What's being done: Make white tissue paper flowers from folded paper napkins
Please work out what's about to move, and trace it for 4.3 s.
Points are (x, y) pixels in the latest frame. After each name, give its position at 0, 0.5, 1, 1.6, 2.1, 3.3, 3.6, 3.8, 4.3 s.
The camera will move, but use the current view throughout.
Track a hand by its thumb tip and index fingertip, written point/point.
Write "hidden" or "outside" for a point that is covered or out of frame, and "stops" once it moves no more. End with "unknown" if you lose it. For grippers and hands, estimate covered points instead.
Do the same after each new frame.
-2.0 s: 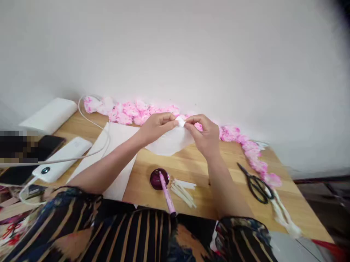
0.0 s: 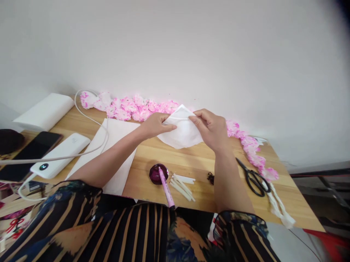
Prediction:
folded white paper napkin: (181, 128) (177, 128) (175, 135) (174, 134) (172, 140) (173, 144) (175, 147) (175, 148) (177, 150)
left hand: (178, 128)/(175, 127) (165, 124)/(164, 120) (167, 133)/(163, 129) (163, 135)/(162, 130) (162, 143)/(162, 138) (180, 138)/(180, 128) (179, 136)/(173, 137) (181, 137)/(174, 138) (182, 140)/(175, 140)
right hand: (191, 117)/(190, 121) (193, 128)/(195, 127) (185, 141)/(185, 136) (187, 140)/(186, 135) (184, 146)/(181, 142) (187, 142)/(182, 140) (188, 140)/(185, 135) (189, 140)/(189, 136) (189, 139)/(189, 141)

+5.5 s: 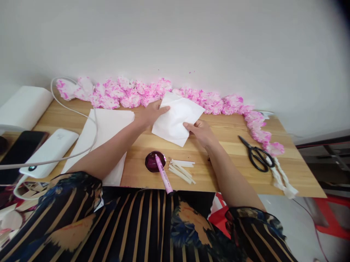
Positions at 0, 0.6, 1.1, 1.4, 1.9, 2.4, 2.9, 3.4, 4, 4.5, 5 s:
folded white paper napkin: (177, 119) (176, 122) (171, 129) (172, 130) (172, 129) (171, 129) (170, 134) (175, 117) (172, 126) (172, 125) (177, 114)
left hand: (172, 108)/(171, 107) (165, 122)/(166, 120) (161, 120)/(159, 122) (161, 121)/(159, 124) (163, 118)/(163, 120) (161, 112)/(163, 120) (170, 120)/(173, 115) (156, 104)/(171, 115) (163, 125)/(161, 123) (163, 125)/(162, 122) (157, 105)/(164, 119)
right hand: (182, 124)/(182, 125) (185, 125)/(185, 122) (182, 126)/(181, 117) (184, 123)/(183, 121) (185, 123)/(184, 124) (187, 126)/(183, 124) (171, 124)/(175, 127) (179, 111)/(184, 119) (175, 127)/(174, 121) (181, 126)/(181, 126) (184, 111)/(183, 117)

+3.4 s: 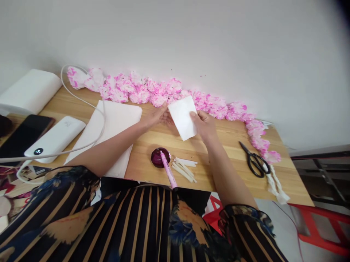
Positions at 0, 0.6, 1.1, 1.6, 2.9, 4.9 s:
folded white paper napkin: (183, 117) (178, 126) (179, 125) (186, 114) (175, 119) (155, 98)
left hand: (168, 102)/(179, 115) (169, 123)/(167, 121) (170, 123)/(168, 120) (169, 104)/(172, 118) (172, 108)/(166, 119) (156, 89)/(159, 104)
right hand: (189, 111)/(192, 120) (181, 127)/(181, 120) (187, 126)/(187, 126) (193, 112)/(190, 118) (180, 120)/(182, 127) unknown

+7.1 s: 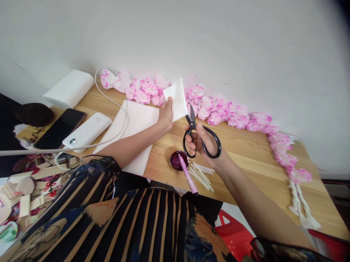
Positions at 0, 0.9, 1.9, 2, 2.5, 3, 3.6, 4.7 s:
folded white paper napkin: hidden (178, 101) (179, 103) (180, 103) (181, 104) (181, 105) (183, 107) (185, 109)
right hand: (197, 122)/(187, 130) (200, 119)/(188, 130) (203, 115)/(189, 129) (203, 115)/(190, 129) (202, 113)/(188, 126) (205, 114)/(190, 127) (206, 112)/(196, 132) (209, 112)/(196, 126)

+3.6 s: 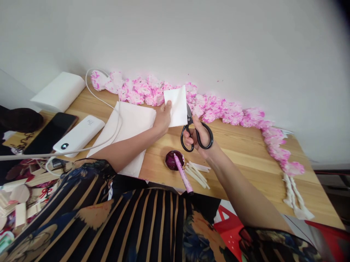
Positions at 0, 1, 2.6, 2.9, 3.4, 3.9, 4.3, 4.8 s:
folded white paper napkin: (177, 106) (178, 108) (180, 111) (182, 113) (182, 114) (184, 115) stops
black scissors: (193, 128) (195, 128) (198, 127) (200, 125) (199, 126) (202, 125) (202, 126) (205, 124)
left hand: (171, 97)/(175, 102) (173, 99)/(176, 103) (175, 102)/(178, 107) (177, 104)/(180, 109) (176, 105)/(180, 108) (180, 105)/(182, 112) stops
right hand: (197, 111)/(189, 131) (200, 110)/(189, 124) (202, 109)/(192, 126) (204, 110)/(192, 126) (204, 112)/(193, 126) (206, 109)/(195, 124) (205, 110)/(196, 126) (209, 108)/(197, 122)

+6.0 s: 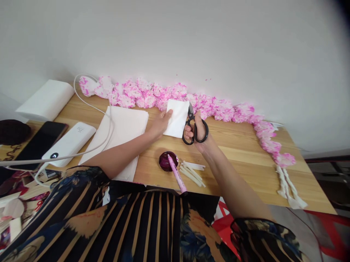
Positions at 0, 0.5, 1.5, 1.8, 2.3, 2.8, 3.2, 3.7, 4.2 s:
folded white paper napkin: (177, 118) (176, 118) (177, 119) (176, 118) (177, 119) (184, 130) (182, 131) stops
black scissors: (193, 124) (194, 122) (194, 123) (207, 121) (253, 156) stops
left hand: (173, 108)/(175, 114) (174, 109)/(175, 116) (173, 109)/(176, 113) (172, 108)/(175, 113) (174, 110)/(176, 115) (185, 124)/(183, 122) (171, 124)/(176, 118) (172, 128)/(176, 120) (172, 127)/(176, 120)
right hand: (199, 106)/(189, 122) (199, 105)/(189, 123) (197, 108)/(189, 122) (211, 107)/(204, 118) (254, 156)/(253, 148) (193, 122)/(194, 123) (192, 128)/(195, 132) unknown

